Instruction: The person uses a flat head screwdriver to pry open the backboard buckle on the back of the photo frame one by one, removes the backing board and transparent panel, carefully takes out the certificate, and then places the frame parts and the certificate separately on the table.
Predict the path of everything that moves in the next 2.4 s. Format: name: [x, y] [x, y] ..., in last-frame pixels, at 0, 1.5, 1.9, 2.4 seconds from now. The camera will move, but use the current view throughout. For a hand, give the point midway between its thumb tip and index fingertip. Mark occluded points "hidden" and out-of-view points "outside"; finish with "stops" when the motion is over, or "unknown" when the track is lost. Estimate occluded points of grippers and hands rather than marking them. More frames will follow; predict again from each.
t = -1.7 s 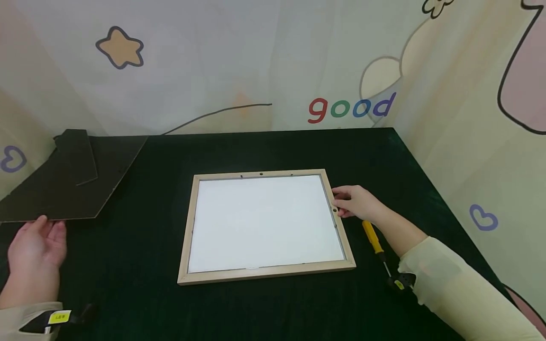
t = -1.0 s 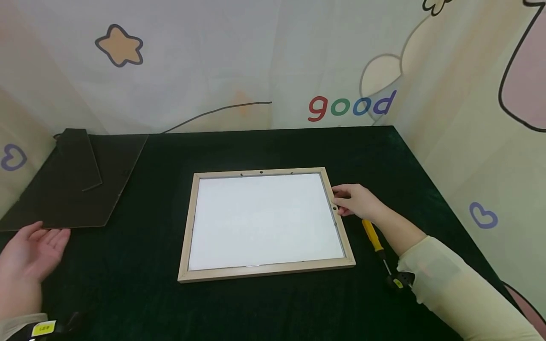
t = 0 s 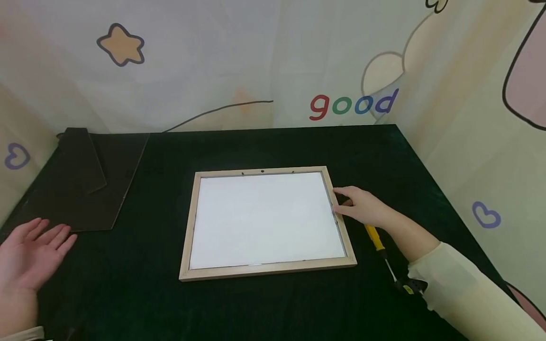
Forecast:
red-bordered paper certificate: [265, 217] [263, 215] [264, 215] [260, 203]
left hand: [63, 215] [203, 248] stops
right hand: [334, 197] [322, 222] [325, 211] [328, 191]

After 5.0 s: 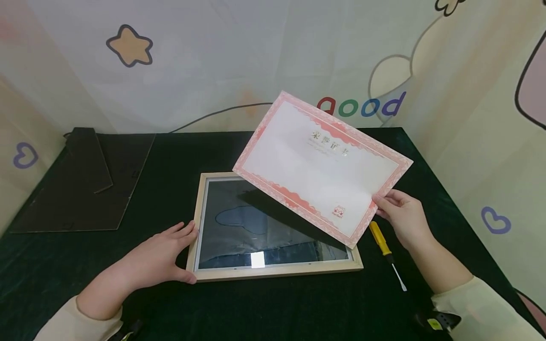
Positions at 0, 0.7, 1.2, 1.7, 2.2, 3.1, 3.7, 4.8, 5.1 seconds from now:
red-bordered paper certificate: [319, 166] [350, 163] [369, 164] [384, 163] [397, 163] [406, 169] [400, 173] [392, 167] [391, 168]
right hand: [372, 191] [398, 196] [407, 201] [417, 202] [425, 202] [431, 201] [426, 197] [414, 191] [412, 190]

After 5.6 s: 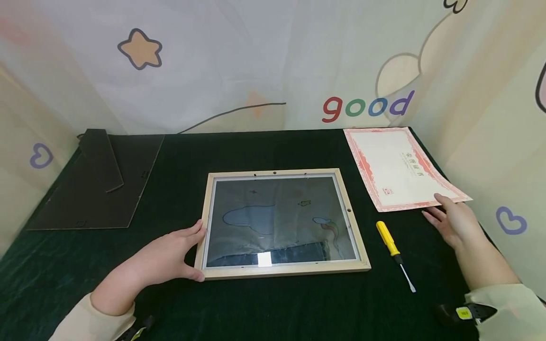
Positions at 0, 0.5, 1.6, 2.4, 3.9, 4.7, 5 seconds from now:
left hand: [216, 246] [216, 246] [209, 226] [209, 213] [214, 208] [222, 220] [222, 225]
right hand: [431, 186] [443, 189] [349, 226] [350, 229] stops

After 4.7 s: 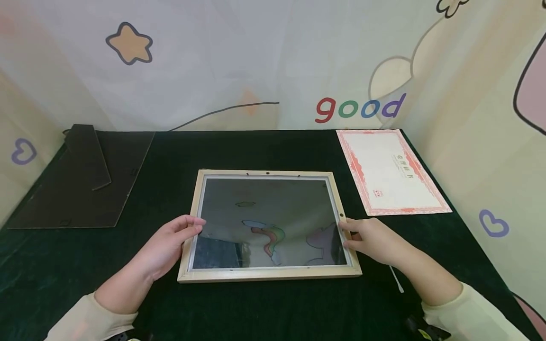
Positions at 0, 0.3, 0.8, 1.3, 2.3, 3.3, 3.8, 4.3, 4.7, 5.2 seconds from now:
transparent panel: [268, 222] [268, 222] [270, 222] [271, 221] [268, 218] [262, 204] [262, 200] [261, 191] [257, 178] [253, 166]
left hand: [212, 220] [213, 225] [212, 226] [213, 223] [208, 221] [203, 211] [206, 207] [208, 199] [209, 187] [209, 174]

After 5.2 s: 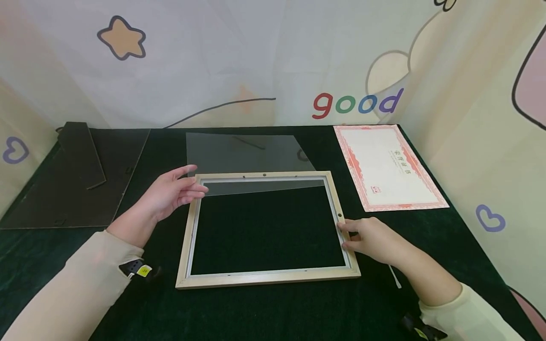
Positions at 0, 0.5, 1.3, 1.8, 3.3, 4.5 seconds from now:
transparent panel: [250, 163] [252, 157] [255, 151] [257, 150] [262, 150] [261, 149]
left hand: [205, 172] [206, 163] [211, 157] stops

